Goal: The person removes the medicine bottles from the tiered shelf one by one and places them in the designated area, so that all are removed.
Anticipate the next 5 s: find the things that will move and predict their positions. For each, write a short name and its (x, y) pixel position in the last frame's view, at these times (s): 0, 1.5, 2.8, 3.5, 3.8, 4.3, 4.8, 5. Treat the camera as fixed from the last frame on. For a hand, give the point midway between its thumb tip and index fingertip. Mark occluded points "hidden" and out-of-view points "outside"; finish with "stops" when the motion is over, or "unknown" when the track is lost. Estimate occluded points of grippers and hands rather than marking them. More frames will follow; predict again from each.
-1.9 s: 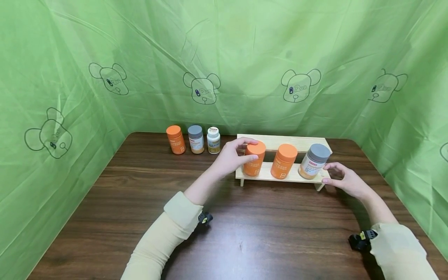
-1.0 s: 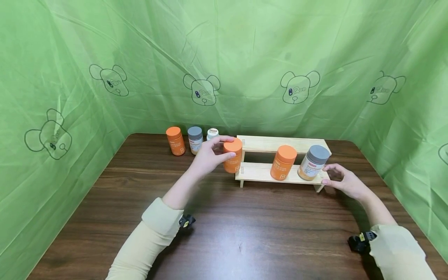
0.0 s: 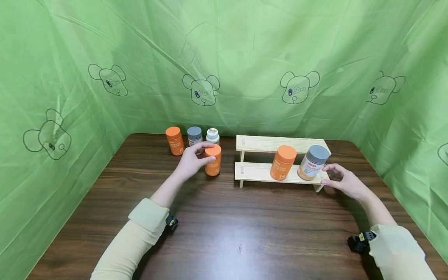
left hand: (212, 152) (212, 144) (253, 146) (282, 150) (289, 151) stops

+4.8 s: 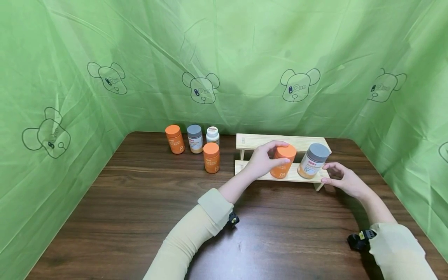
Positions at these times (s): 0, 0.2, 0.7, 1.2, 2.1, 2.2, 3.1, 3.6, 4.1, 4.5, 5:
orange medicine bottle: (283, 161) (282, 160) (278, 157) (270, 154) (244, 149) (240, 148) (202, 148) (189, 150) (188, 153) (191, 156) (191, 157)
left hand: (290, 153) (289, 151) (286, 146) (276, 142) (247, 138) (243, 138) (201, 137) (187, 140) (185, 143) (189, 148) (189, 149)

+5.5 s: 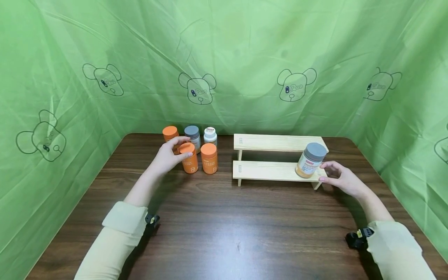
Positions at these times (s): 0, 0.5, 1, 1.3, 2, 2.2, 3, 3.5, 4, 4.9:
gray-capped medicine bottle: (311, 160) (311, 160) (311, 160) (311, 160) (311, 160) (311, 160) (311, 160) (311, 160) (306, 160) (272, 155)
left hand: (189, 145) (198, 140) (215, 134) (231, 134) (275, 144) (289, 147) (320, 153) (320, 153) (316, 151) (277, 143)

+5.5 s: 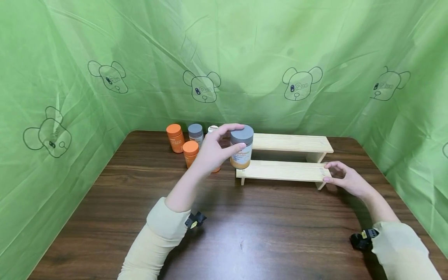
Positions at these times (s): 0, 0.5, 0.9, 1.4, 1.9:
gray-capped medicine bottle: (242, 147) (214, 146) (190, 147) (172, 148) (168, 153)
left hand: (244, 135) (213, 136) (187, 136) (168, 140) (164, 144)

